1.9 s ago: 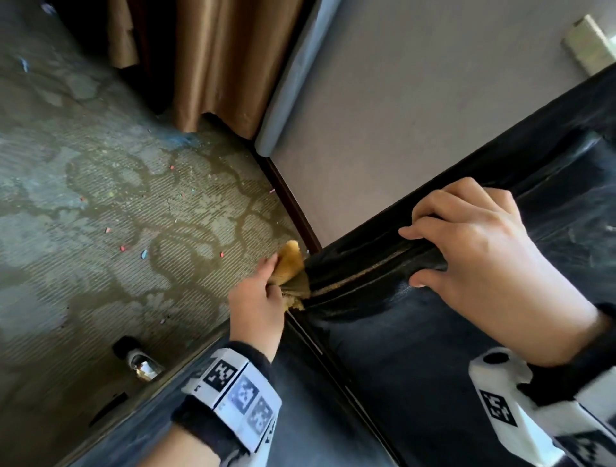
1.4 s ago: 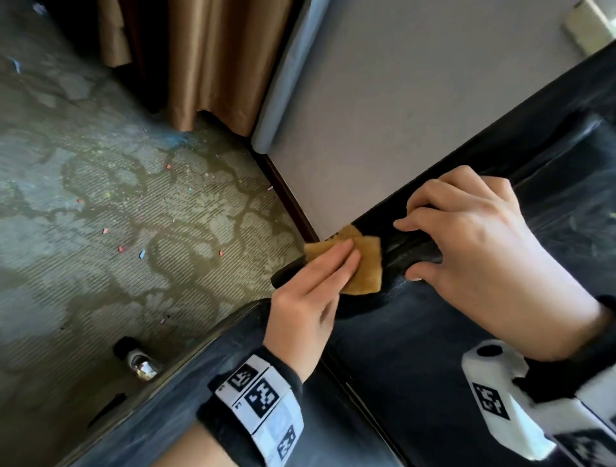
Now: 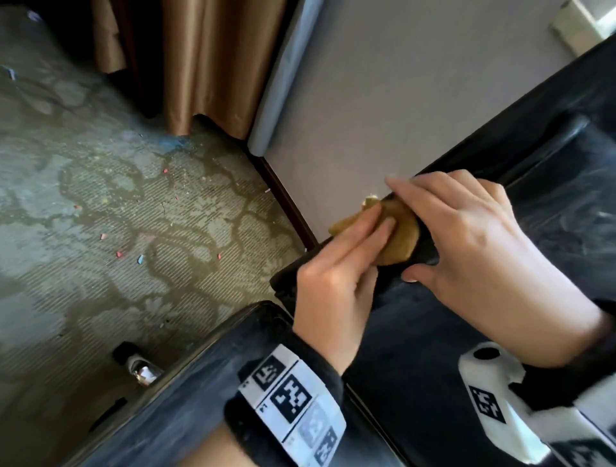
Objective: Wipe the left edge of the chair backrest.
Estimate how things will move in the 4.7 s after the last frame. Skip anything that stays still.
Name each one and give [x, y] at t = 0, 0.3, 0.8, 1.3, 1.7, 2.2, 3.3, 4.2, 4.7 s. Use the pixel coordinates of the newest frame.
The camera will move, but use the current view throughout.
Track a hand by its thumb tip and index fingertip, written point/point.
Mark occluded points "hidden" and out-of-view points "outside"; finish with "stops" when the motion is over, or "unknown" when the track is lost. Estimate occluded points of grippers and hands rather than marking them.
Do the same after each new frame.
yellow cleaning cloth: [387, 231] [348, 264] [338, 270] [250, 286] [210, 292] [225, 313] [217, 333] [229, 324] [246, 313]
left hand: [365, 255]/[383, 218] [327, 274]/[347, 249] [326, 278]/[345, 264] [226, 296]/[242, 270] [192, 296]/[207, 284] [206, 328]/[225, 323] [191, 344]/[215, 336] [195, 337]/[232, 323] [222, 320]/[252, 299]
right hand: [410, 290]/[394, 195] [429, 288]/[388, 208] [432, 278]/[371, 223] [242, 298]/[247, 250] [233, 314]/[226, 298] [243, 309]/[238, 303] [233, 342]/[246, 287] [242, 352]/[250, 292] [249, 354]/[258, 290]

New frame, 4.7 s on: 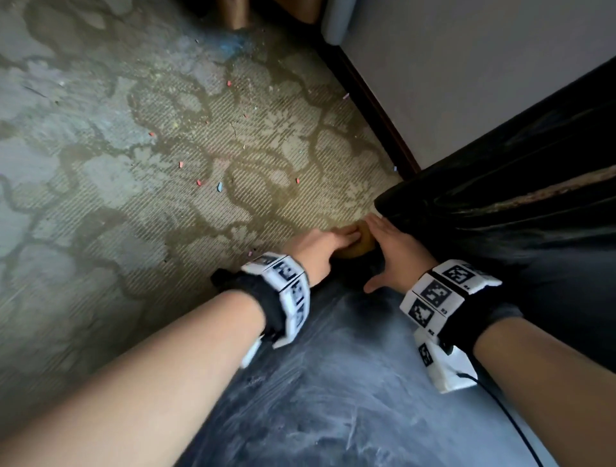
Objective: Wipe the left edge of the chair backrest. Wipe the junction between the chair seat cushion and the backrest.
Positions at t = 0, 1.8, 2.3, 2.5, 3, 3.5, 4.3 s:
yellow cleaning cloth: [356, 242] hidden hidden hidden [355, 263] [396, 245] [433, 281]
right hand: [363, 291]/[366, 212] [305, 336]/[274, 287] [298, 332]/[277, 283] [323, 314]/[305, 274] [393, 286]/[394, 264] [401, 263]/[397, 228] [433, 302]/[436, 277]

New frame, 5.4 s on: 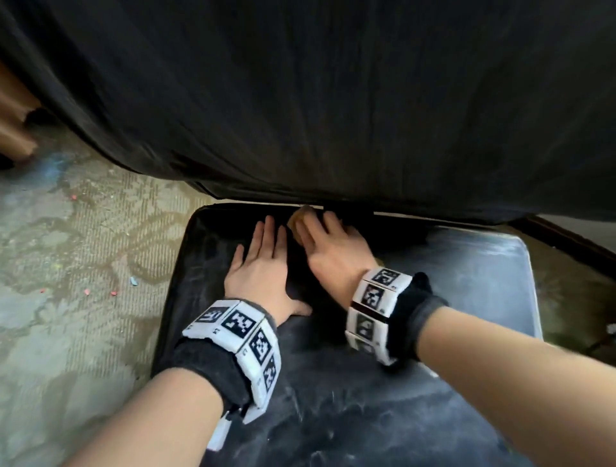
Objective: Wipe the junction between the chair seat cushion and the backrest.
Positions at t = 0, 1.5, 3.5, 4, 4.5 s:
yellow cleaning cloth: [298, 225] [500, 235] [280, 236] [293, 205] [239, 255]
left hand: [313, 304]/[281, 217] [369, 302]/[364, 221] [290, 299]/[245, 224] unknown
right hand: [318, 251]/[314, 246] [502, 260]/[503, 240] [315, 220]/[304, 215] [315, 197]/[326, 188] [244, 224]/[238, 207]

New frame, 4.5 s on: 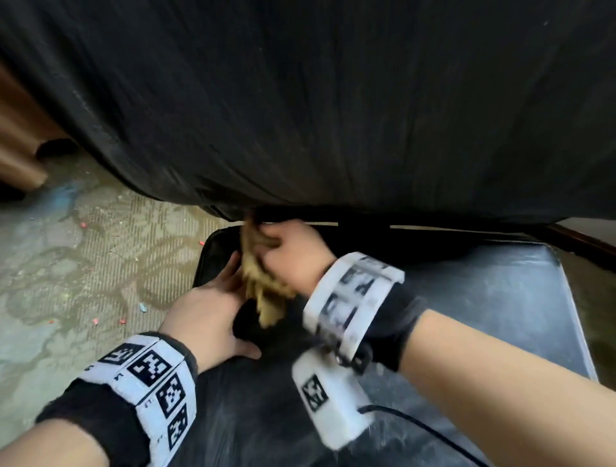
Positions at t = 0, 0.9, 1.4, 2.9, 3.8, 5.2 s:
yellow cleaning cloth: [260, 277] [336, 230] [387, 277] [608, 343] [599, 379] [605, 370]
left hand: [266, 348]/[265, 265] [316, 326]/[304, 233] [365, 327]/[357, 233] [572, 375]/[546, 261] [569, 372]/[545, 260] [589, 421]/[568, 295]
right hand: [264, 245]/[257, 227] [353, 243]/[330, 210] [393, 243]/[378, 222] [609, 317]/[592, 285] [609, 369]/[573, 345] outside/[581, 336]

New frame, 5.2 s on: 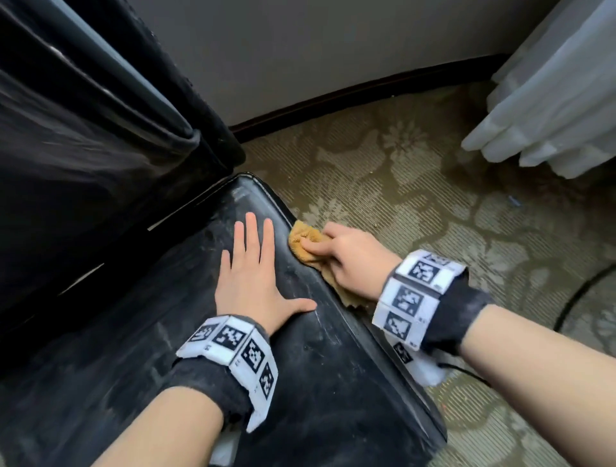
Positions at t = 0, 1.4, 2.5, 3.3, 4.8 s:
yellow cleaning cloth: [315, 253] [367, 322] [298, 232] [309, 250] [441, 443]
left hand: [320, 300]/[265, 212] [322, 305]/[268, 214] [320, 305]/[269, 214] [320, 305]/[269, 214] [360, 356]/[329, 256]
right hand: [319, 252]/[293, 237] [384, 339]/[348, 306] [302, 249]/[285, 230] [312, 253]/[294, 228] [422, 432]/[428, 382]

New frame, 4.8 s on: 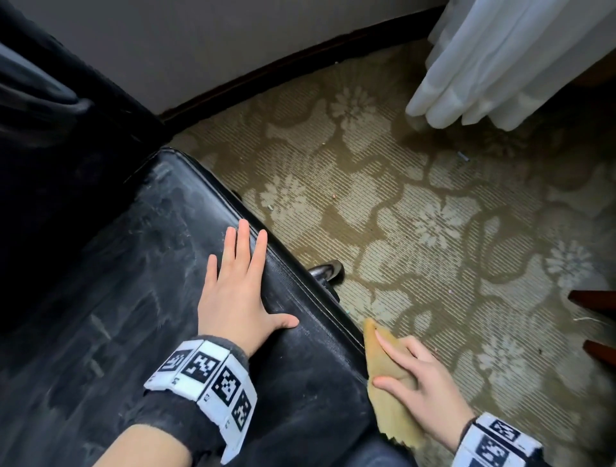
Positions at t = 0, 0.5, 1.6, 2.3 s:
yellow cleaning cloth: [388, 385] [403, 389] [205, 193] [85, 271]
left hand: [303, 316]/[260, 222] [304, 316]/[261, 222] [221, 288]/[136, 224] [77, 347]/[47, 307]
right hand: [372, 379]/[373, 331] [384, 386]/[377, 335] [180, 175]/[175, 154] [46, 259]/[33, 221]

